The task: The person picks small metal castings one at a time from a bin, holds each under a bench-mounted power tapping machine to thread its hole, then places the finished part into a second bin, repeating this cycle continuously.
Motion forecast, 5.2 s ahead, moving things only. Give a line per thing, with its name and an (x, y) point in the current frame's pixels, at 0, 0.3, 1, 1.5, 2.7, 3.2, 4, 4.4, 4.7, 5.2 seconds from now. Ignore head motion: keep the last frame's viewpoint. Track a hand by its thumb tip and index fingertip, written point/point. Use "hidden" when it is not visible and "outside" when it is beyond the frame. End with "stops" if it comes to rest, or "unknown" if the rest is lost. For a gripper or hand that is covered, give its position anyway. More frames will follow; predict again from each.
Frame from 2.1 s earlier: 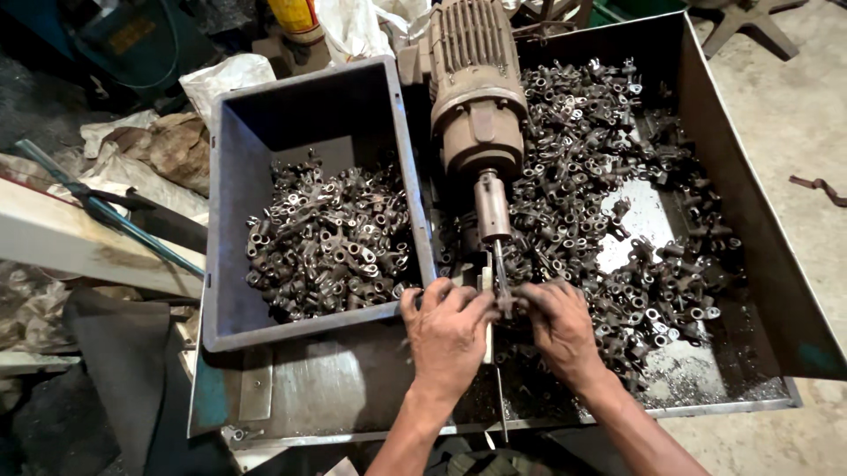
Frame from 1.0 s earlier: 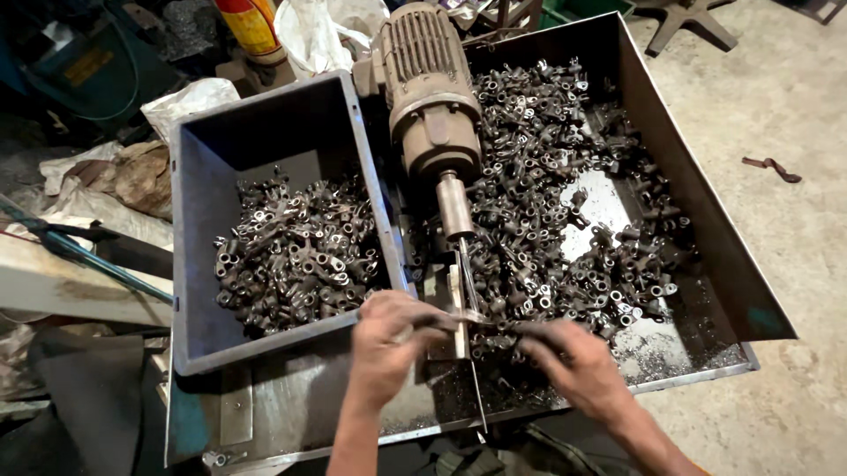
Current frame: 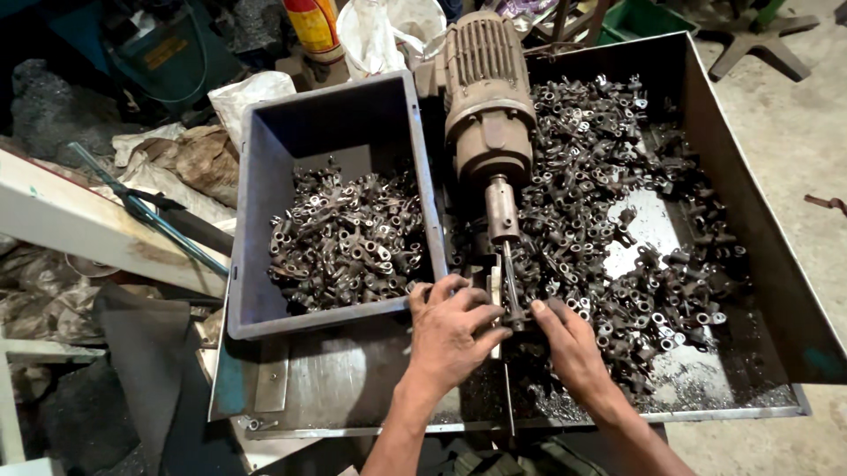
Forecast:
small dark metal casting: (517, 317) (515, 318) (514, 307) (512, 297) hidden hidden hidden hidden hidden hidden
small dark metal casting: hidden hidden hidden hidden (582, 322) (522, 322) (517, 304) (509, 305) (510, 324) hidden
left hand: (507, 335)/(499, 313) (503, 321)/(501, 313) (503, 313)/(503, 308) (494, 305)/(499, 299) (527, 351)/(493, 299) (514, 336)/(500, 308) (508, 314)/(503, 303) (502, 314)/(496, 301) (487, 332)/(484, 325) (480, 301)/(467, 283)
right hand: (539, 308)/(531, 322) (530, 303)/(531, 322) (525, 281)/(505, 309) (521, 272)/(499, 303) (589, 334)/(582, 318) (542, 320)/(536, 308) (531, 276)/(509, 300) (529, 279)/(513, 309) (544, 327)/(532, 357) (584, 323)/(594, 315)

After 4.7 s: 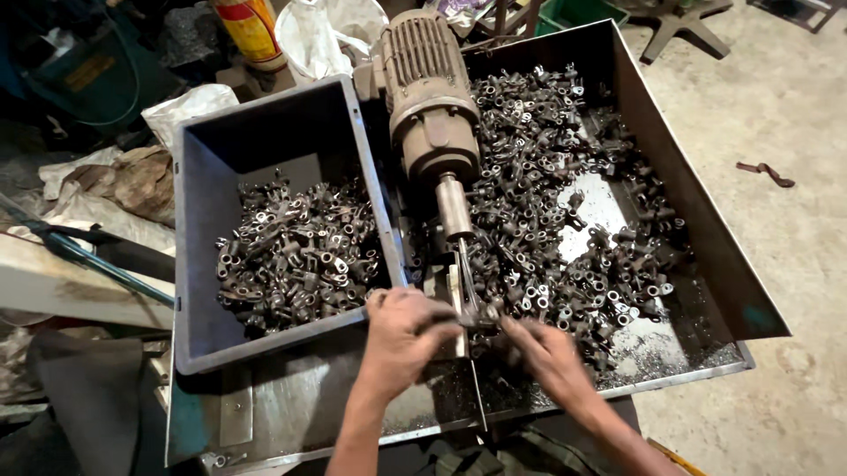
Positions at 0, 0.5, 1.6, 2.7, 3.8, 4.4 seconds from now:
small dark metal casting: hidden (567, 305) (481, 307) hidden (482, 290) hidden
left hand: (455, 330)/(452, 323) (444, 300)/(430, 284) (467, 328)/(463, 289) (476, 286)/(470, 281) (469, 307)/(470, 291) (411, 305)/(417, 292)
right hand: (511, 317)/(504, 348) (549, 308)/(558, 299) (488, 311)/(489, 284) unknown

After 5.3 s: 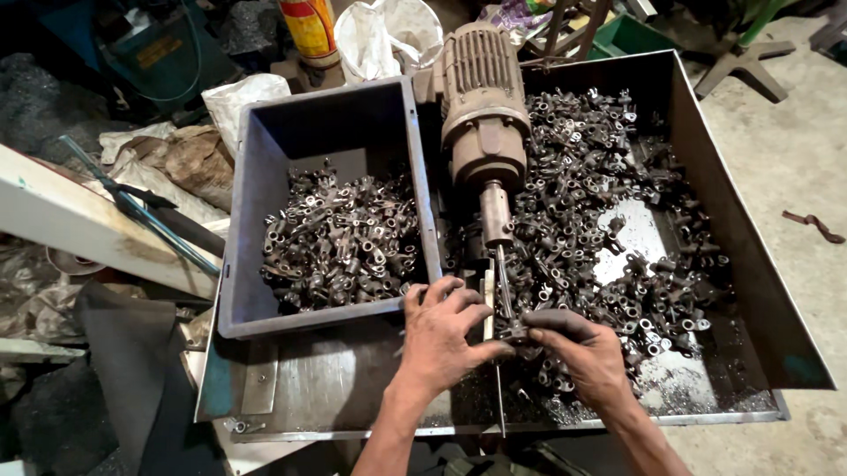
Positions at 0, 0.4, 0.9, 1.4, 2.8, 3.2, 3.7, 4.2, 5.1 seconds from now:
small dark metal casting: (516, 333) (510, 332) (513, 325) (512, 311) hidden hidden hidden hidden hidden
small dark metal casting: hidden hidden hidden hidden (620, 333) (535, 342) (509, 328) (516, 331) (514, 323)
left hand: (506, 353)/(488, 311) (497, 345)/(494, 329) (499, 337)/(498, 320) (494, 323)/(495, 305) (449, 300)/(445, 285) (505, 351)/(481, 308) (499, 343)/(490, 314) (503, 332)/(499, 313) (487, 326)/(492, 308)
right hand: (538, 335)/(530, 318) (531, 336)/(528, 323) (535, 329)/(532, 319) (533, 316)/(529, 304) (615, 338)/(623, 332) (568, 344)/(566, 335) (530, 334)/(528, 329) (531, 341)/(531, 312) (539, 331)/(533, 309)

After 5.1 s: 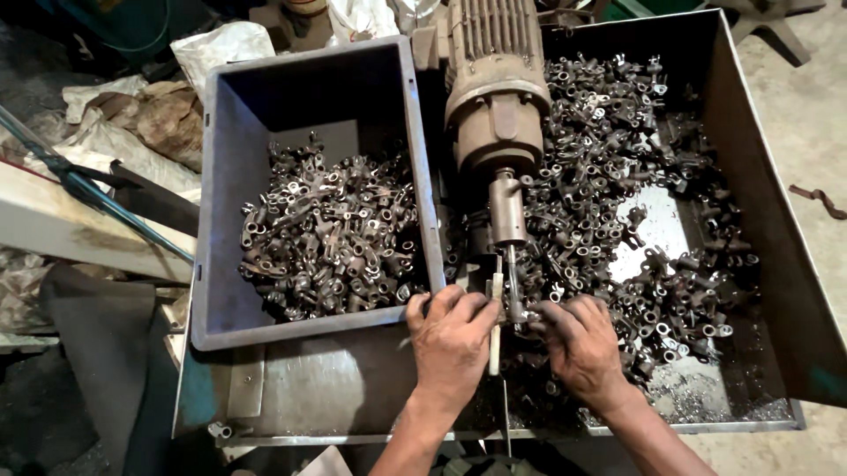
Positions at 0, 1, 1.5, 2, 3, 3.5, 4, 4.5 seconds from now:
small dark metal casting: hidden (611, 312) (515, 323) (513, 328) (499, 298) (493, 312) (342, 248) hidden
small dark metal casting: hidden hidden hidden hidden hidden hidden (605, 349) (525, 339)
left hand: (489, 321)/(495, 303) (399, 281)/(403, 269) (500, 334)/(495, 315) (501, 342)/(500, 328) (482, 306)/(485, 295) (477, 320)/(481, 309) (369, 280)/(375, 266) (503, 356)/(492, 315)
right hand: (543, 325)/(539, 303) (603, 319)/(609, 307) (543, 330)/(538, 312) (534, 331)/(530, 311) (520, 303)/(517, 281) (511, 319)/(510, 301) (614, 378)/(596, 350) (552, 344)/(545, 328)

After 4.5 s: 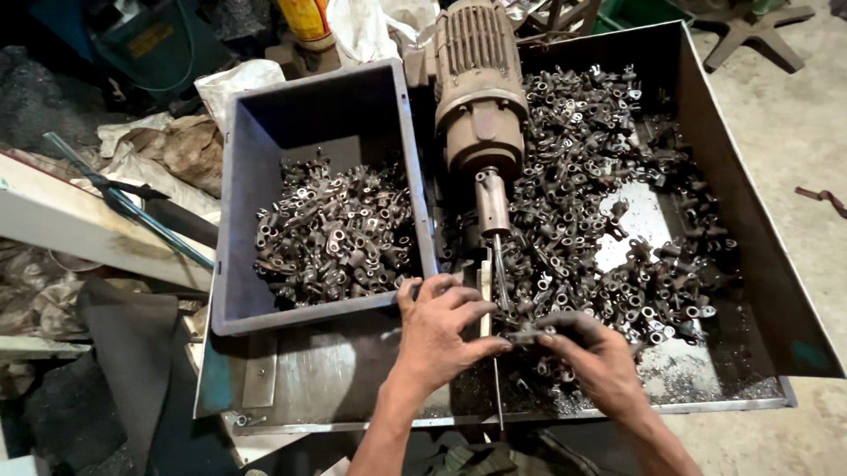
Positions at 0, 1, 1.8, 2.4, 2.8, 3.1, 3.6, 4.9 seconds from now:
small dark metal casting: (524, 335) (510, 318) (509, 313) (497, 300) (490, 317) (374, 259) hidden hidden
small dark metal casting: hidden hidden hidden hidden hidden (602, 328) (511, 319) hidden
left hand: (501, 348)/(489, 310) (496, 328)/(494, 312) (489, 322)/(490, 300) (485, 310)/(483, 293) (467, 324)/(466, 311) (373, 270)/(374, 254) (502, 339)/(497, 311) unknown
right hand: (550, 338)/(543, 324) (530, 324)/(523, 314) (528, 315)/(522, 304) (516, 302)/(510, 290) (544, 338)/(550, 321) (586, 330)/(600, 319) (531, 317)/(526, 310) (489, 273)/(481, 285)

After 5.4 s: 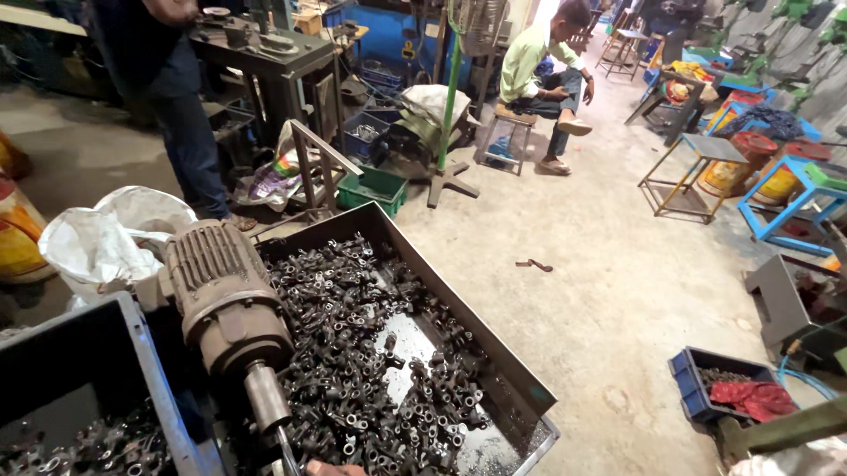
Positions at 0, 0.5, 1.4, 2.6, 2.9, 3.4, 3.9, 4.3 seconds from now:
small dark metal casting: hidden hidden (406, 419) outside outside (323, 467) outside outside
right hand: (302, 453)/(302, 473) (304, 458)/outside (416, 427)/(399, 411) (337, 452)/outside (335, 445)/outside (327, 442)/outside (332, 439)/outside (367, 442)/(377, 447)

